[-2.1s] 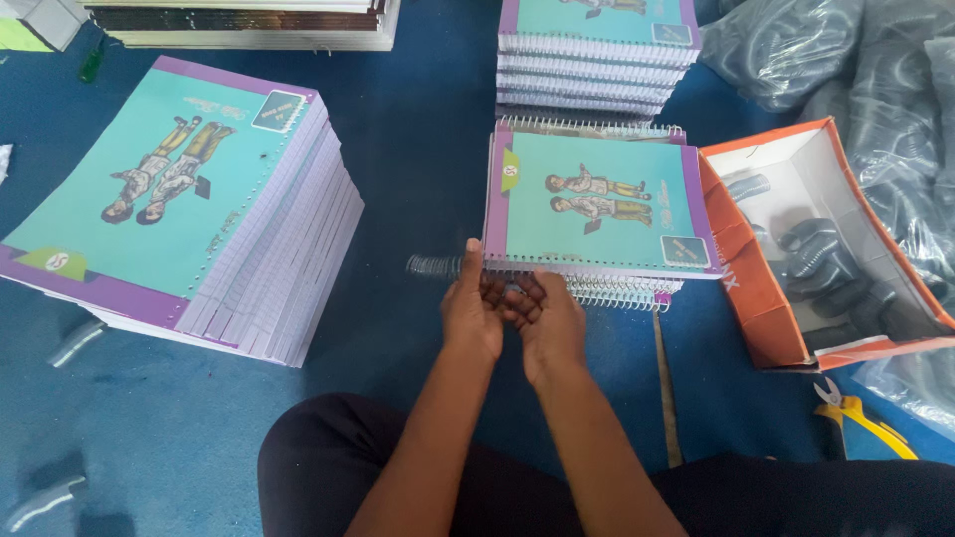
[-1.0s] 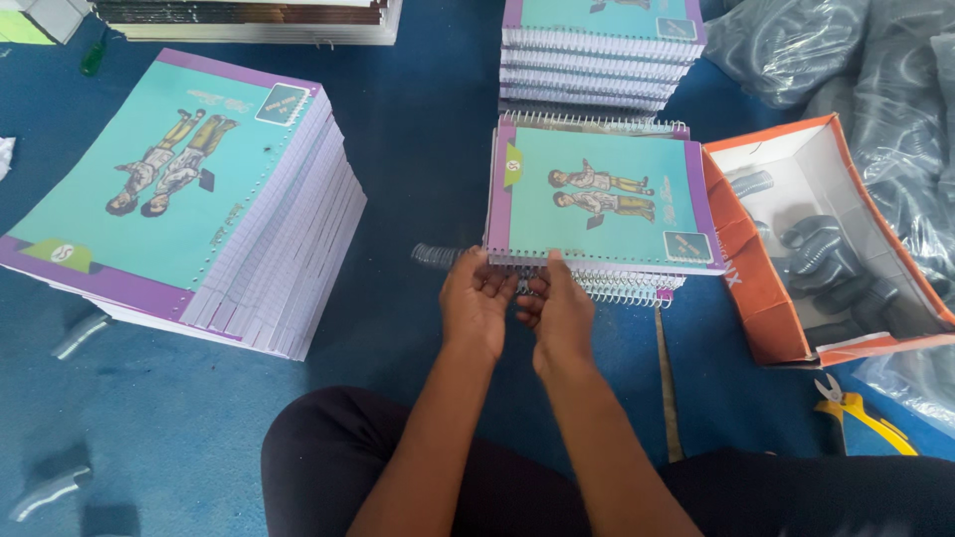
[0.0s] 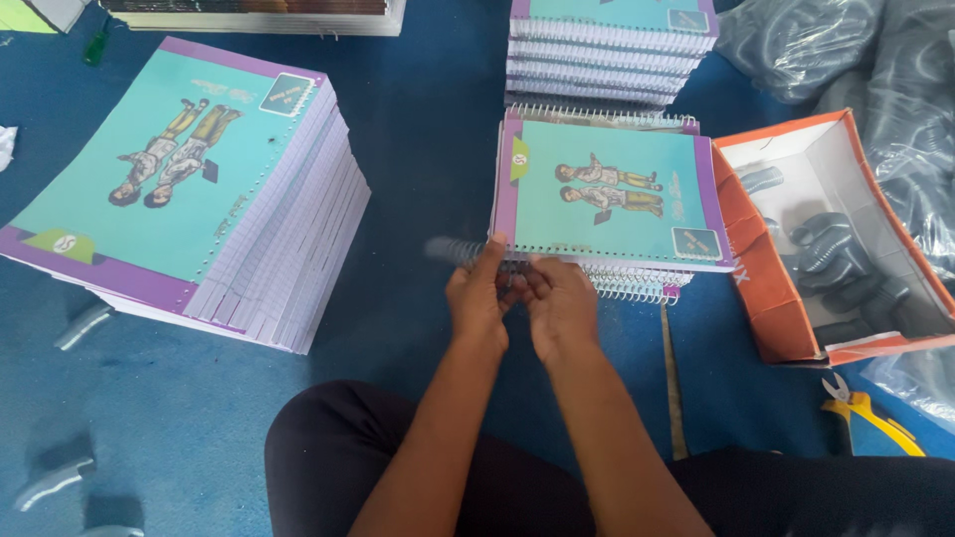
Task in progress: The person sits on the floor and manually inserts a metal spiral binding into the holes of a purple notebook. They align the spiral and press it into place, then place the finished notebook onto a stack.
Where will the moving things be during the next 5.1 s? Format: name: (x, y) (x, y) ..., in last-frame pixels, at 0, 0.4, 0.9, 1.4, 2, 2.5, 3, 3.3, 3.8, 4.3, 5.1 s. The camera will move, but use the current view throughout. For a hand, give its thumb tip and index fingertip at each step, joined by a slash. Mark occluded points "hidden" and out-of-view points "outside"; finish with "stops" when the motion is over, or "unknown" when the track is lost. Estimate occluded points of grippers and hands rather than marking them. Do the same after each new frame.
left hand: (497, 238)/(499, 255) (486, 250)/(490, 247) (501, 240)/(486, 251) (493, 255)/(487, 249) (491, 240)/(499, 249) (507, 245)/(492, 255) (496, 253)/(494, 251) (508, 258)/(492, 258) (490, 240)/(501, 260) (498, 249)/(483, 255) (500, 255)/(489, 258)
right hand: (539, 254)/(544, 250) (536, 254)/(538, 257) (559, 252)/(536, 258) (563, 240)/(536, 271) (538, 256)/(545, 248) (543, 242)/(534, 264) (536, 252)/(542, 255) (537, 244)/(534, 259) (567, 246)/(547, 264) (567, 237)/(539, 268) (549, 237)/(542, 262)

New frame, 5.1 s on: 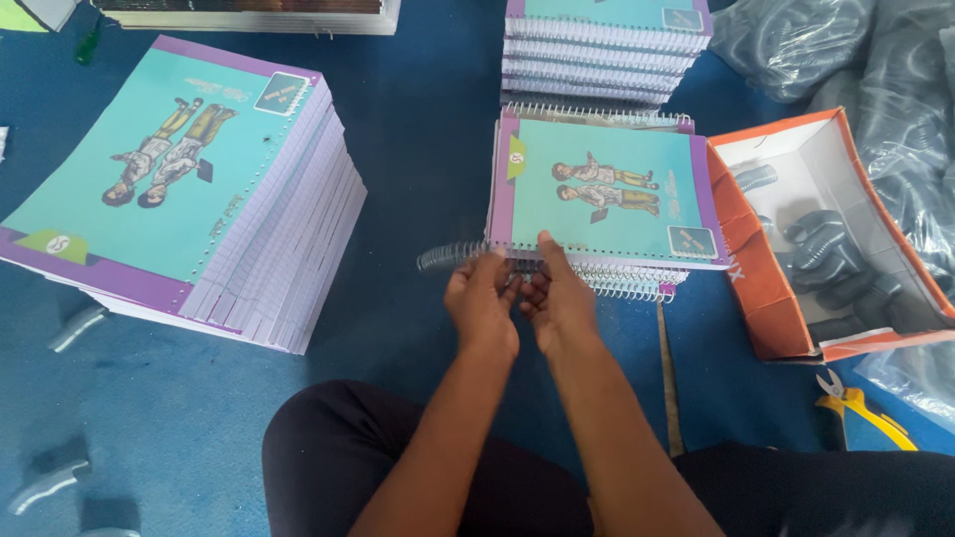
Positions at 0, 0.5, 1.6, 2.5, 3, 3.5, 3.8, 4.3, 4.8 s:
left hand: (497, 254)/(485, 257) (484, 233)/(501, 248) (484, 247)/(485, 248) (494, 248)/(490, 257) (484, 245)/(498, 250) (491, 244)/(470, 253) (482, 232)/(486, 245) (503, 252)/(489, 255) (486, 246)/(495, 251)
right hand: (546, 236)/(538, 261) (536, 255)/(542, 250) (535, 247)/(540, 253) (529, 246)/(535, 254) (566, 244)/(541, 261) (570, 239)/(544, 251) (535, 260)/(544, 250) (556, 241)/(542, 267) (538, 255)/(548, 250)

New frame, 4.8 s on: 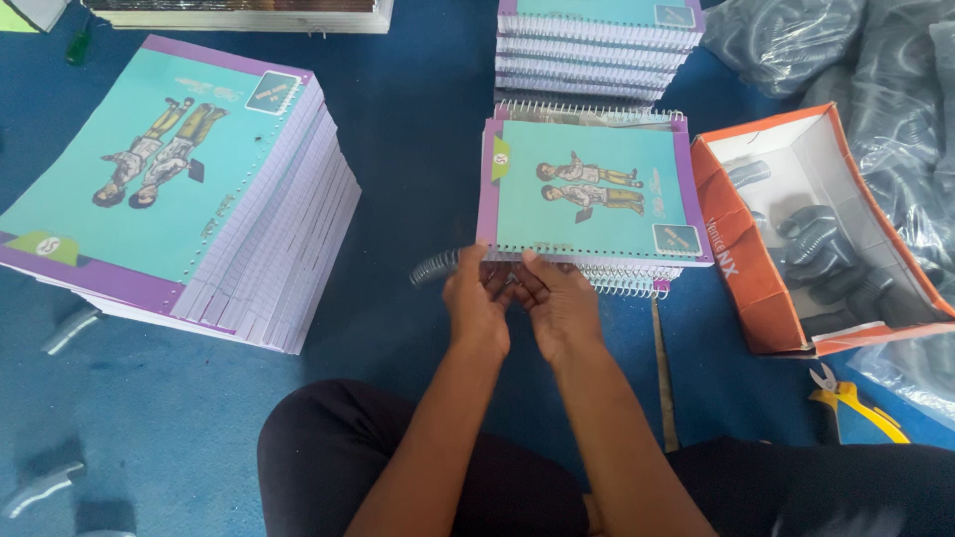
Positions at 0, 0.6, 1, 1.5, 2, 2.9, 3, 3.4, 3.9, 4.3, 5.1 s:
left hand: (479, 245)/(489, 250) (484, 238)/(490, 261) (501, 252)/(494, 250) (497, 244)/(494, 263) (477, 255)/(473, 251) (501, 253)/(493, 248) (503, 259)/(491, 256) (487, 238)/(495, 261) (487, 250)/(477, 258) (485, 241)/(489, 247) (483, 250)/(481, 245)
right hand: (531, 254)/(541, 248) (530, 263)/(536, 247) (533, 248)/(532, 258) (564, 245)/(552, 255) (562, 244)/(548, 257) (540, 239)/(535, 253) (544, 237)/(533, 256) (528, 259)/(540, 249) (536, 237)/(533, 257) (576, 249)/(550, 251) (564, 240)/(550, 257)

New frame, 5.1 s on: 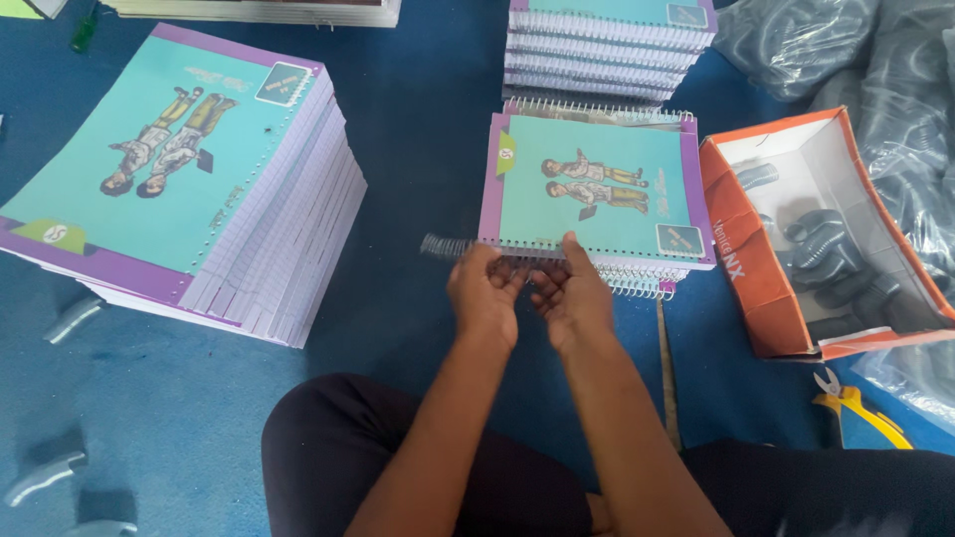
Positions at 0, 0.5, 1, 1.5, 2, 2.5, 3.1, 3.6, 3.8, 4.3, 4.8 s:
left hand: (490, 247)/(488, 242) (499, 238)/(498, 249) (479, 239)/(494, 239) (497, 250)/(493, 247) (491, 238)/(503, 248) (511, 244)/(504, 251) (484, 250)/(484, 243) (483, 236)/(488, 259) (470, 233)/(487, 253) (479, 256)/(474, 253) (485, 238)/(482, 251)
right hand: (571, 239)/(556, 256) (580, 229)/(548, 260) (568, 248)/(559, 251) (574, 233)/(552, 261) (545, 255)/(550, 251) (561, 233)/(547, 247) (544, 245)/(546, 253) (587, 246)/(552, 256) (586, 254)/(553, 256) (584, 241)/(557, 265) (558, 257)/(557, 251)

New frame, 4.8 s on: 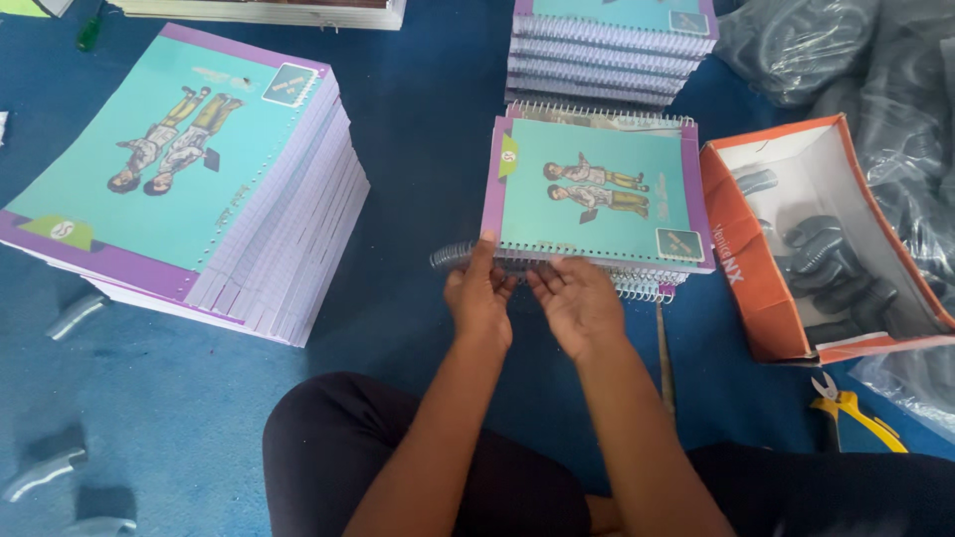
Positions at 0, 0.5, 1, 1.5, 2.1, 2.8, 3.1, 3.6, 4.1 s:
left hand: (488, 237)/(485, 249) (491, 255)/(477, 248) (493, 232)/(498, 248) (491, 255)/(484, 250) (478, 238)/(494, 244) (490, 250)/(481, 253) (493, 238)/(490, 249) (496, 245)/(492, 244) (506, 238)/(505, 249)
right hand: (561, 256)/(560, 250) (564, 238)/(559, 265) (554, 264)/(559, 250) (560, 242)/(559, 260) (598, 255)/(573, 258) (599, 239)/(573, 255) (601, 236)/(567, 254) (564, 249)/(566, 253) (581, 249)/(568, 248)

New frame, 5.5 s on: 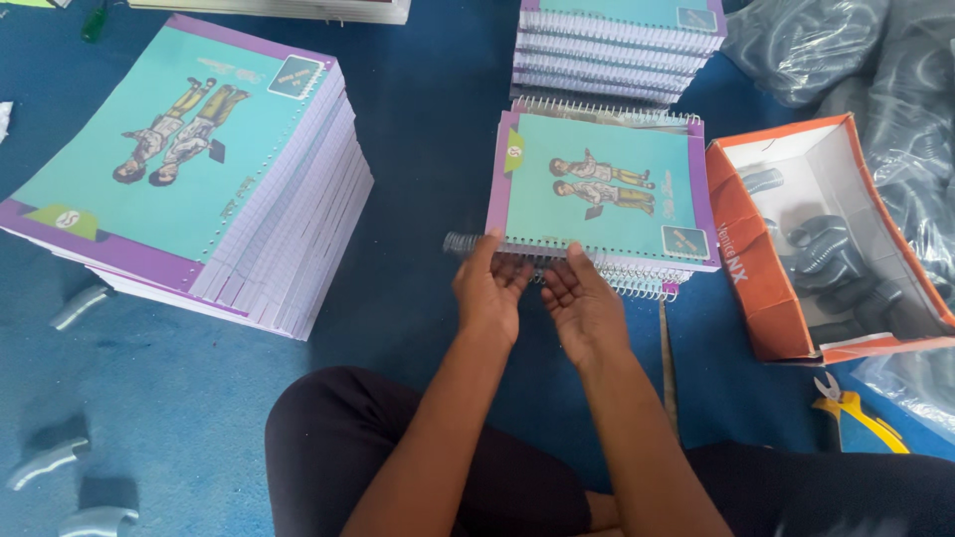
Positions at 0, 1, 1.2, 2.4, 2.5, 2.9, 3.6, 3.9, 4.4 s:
left hand: (494, 233)/(497, 235) (493, 245)/(489, 240) (496, 242)/(492, 239) (508, 227)/(511, 246) (502, 226)/(508, 242) (501, 245)/(495, 239) (509, 240)/(510, 241) (520, 239)/(516, 245) (500, 248)/(505, 244)
right hand: (575, 249)/(568, 256) (604, 237)/(577, 258) (604, 230)/(575, 261) (572, 256)/(572, 246) (570, 261)/(576, 248) (578, 244)/(574, 263) (575, 247)/(569, 255) (590, 237)/(567, 252) (613, 250)/(580, 266)

